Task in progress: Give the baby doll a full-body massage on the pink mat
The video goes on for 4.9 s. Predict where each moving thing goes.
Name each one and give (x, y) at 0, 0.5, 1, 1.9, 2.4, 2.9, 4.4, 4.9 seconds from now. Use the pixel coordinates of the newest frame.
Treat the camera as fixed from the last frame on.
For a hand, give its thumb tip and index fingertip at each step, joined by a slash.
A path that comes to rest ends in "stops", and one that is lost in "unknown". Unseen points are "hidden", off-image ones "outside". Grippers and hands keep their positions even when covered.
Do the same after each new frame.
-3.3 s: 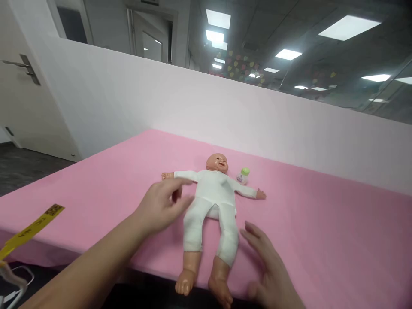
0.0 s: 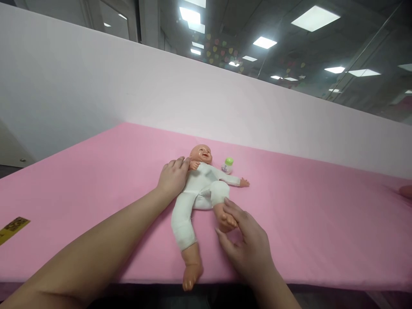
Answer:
left hand: (188, 170)/(191, 159) (189, 175)/(194, 166) (168, 161)/(169, 161) (191, 172)/(193, 163) (190, 178)/(197, 166) (173, 161)/(173, 160) (179, 162)/(179, 163) (171, 161)/(168, 164)
right hand: (226, 225)/(224, 208) (215, 212)/(211, 195) (234, 248)/(228, 233) (228, 226)/(223, 211) (214, 210)/(207, 194) (231, 259)/(226, 239) (229, 229)/(225, 210) (232, 265)/(223, 243)

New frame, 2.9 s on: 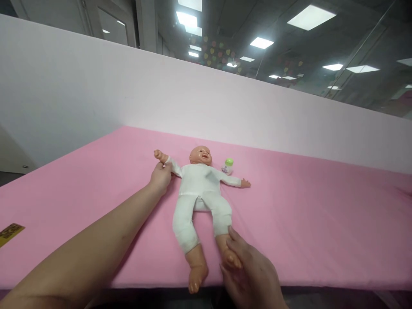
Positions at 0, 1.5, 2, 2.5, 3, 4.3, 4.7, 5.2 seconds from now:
left hand: (173, 163)/(172, 162) (179, 164)/(179, 165) (171, 163)/(168, 166) (187, 174)/(189, 166) (188, 175)/(190, 164) (188, 174)/(192, 166) (187, 175)/(190, 165) (171, 164)/(171, 164)
right hand: (233, 260)/(227, 240) (229, 230)/(225, 211) (234, 267)/(224, 244) (231, 224)/(226, 205) (221, 214)/(217, 195) (225, 216)/(223, 198) (220, 215)/(218, 196) (230, 260)/(221, 242)

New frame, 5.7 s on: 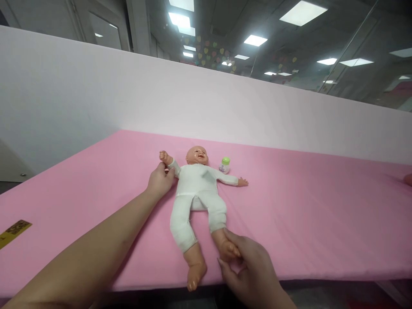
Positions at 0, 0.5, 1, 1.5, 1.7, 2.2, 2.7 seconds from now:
left hand: (174, 168)/(172, 167) (184, 177)/(189, 168) (173, 168)/(171, 167) (154, 166)/(142, 162) (155, 167)/(145, 162) (178, 168)/(173, 161) (201, 169)/(191, 162)
right hand: (230, 257)/(220, 236) (216, 212)/(210, 200) (226, 240)/(221, 218) (230, 269)/(221, 247) (229, 277)/(222, 249) (230, 221)/(228, 209) (214, 177)/(212, 177)

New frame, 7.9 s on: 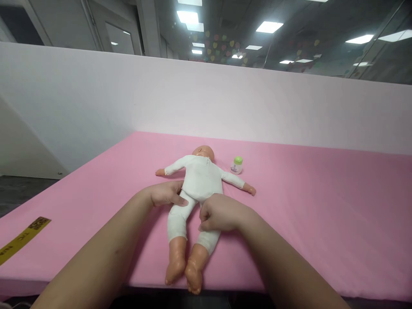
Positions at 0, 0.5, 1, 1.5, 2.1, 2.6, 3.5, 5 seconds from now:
baby doll in white bodysuit: (202, 190) (201, 191) (202, 192) (202, 194) (201, 198) stops
left hand: (188, 206)/(199, 194) (192, 183)/(186, 180) (203, 191)/(201, 196) (200, 193)/(200, 199) (200, 193)/(200, 195) (200, 192)/(204, 184) (198, 196)/(207, 176) (195, 171)/(200, 179)
right hand: (202, 228)/(212, 230) (213, 199)/(211, 196) (212, 196)/(210, 201) (209, 192)/(214, 199) (208, 193)/(208, 196) (207, 190)/(207, 190) (208, 188)/(205, 176) (207, 180)/(211, 174)

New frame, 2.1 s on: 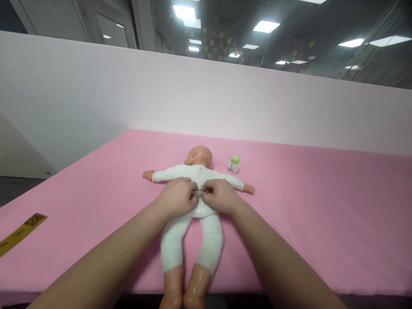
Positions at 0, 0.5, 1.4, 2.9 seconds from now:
left hand: (196, 193)/(197, 195) (197, 193)/(201, 184) (195, 196)/(204, 176) (192, 171)/(197, 179)
right hand: (205, 193)/(205, 196) (204, 190)/(204, 190) (204, 188)/(202, 176) (204, 180)/(208, 173)

